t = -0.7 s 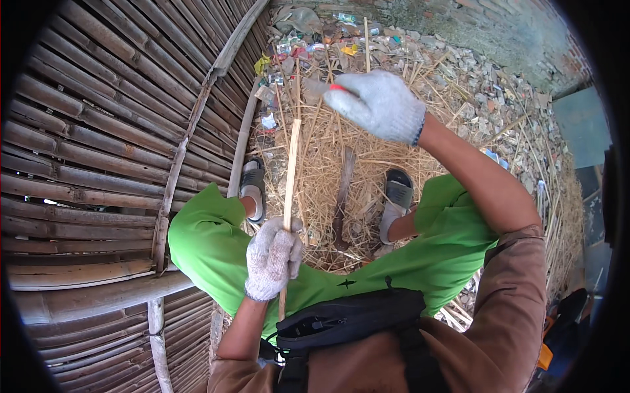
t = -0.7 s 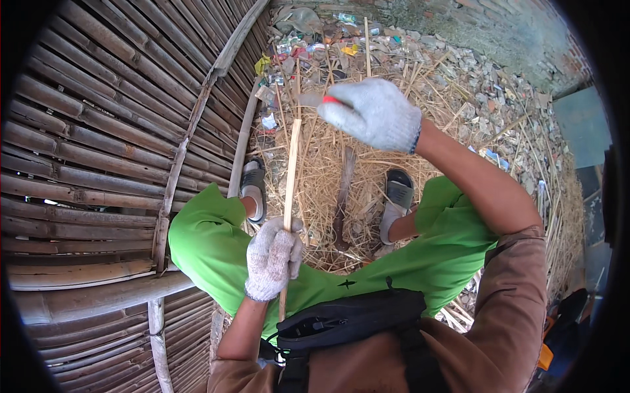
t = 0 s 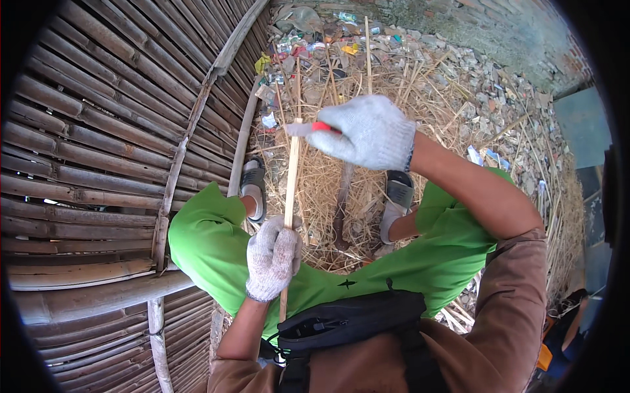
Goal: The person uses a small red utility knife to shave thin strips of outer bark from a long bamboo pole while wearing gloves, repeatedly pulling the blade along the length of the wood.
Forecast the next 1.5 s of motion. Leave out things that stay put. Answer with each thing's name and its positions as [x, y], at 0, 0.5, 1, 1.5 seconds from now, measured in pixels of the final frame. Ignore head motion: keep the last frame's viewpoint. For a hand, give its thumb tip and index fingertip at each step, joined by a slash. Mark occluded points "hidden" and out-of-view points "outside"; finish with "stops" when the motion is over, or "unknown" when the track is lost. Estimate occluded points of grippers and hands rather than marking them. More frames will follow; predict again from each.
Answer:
small red-handled knife: [311, 128] [333, 88] [348, 76] [315, 127]
right hand: [314, 133]/[340, 128] [334, 98]/[355, 105] [343, 88]/[362, 93] [319, 131]/[340, 123]

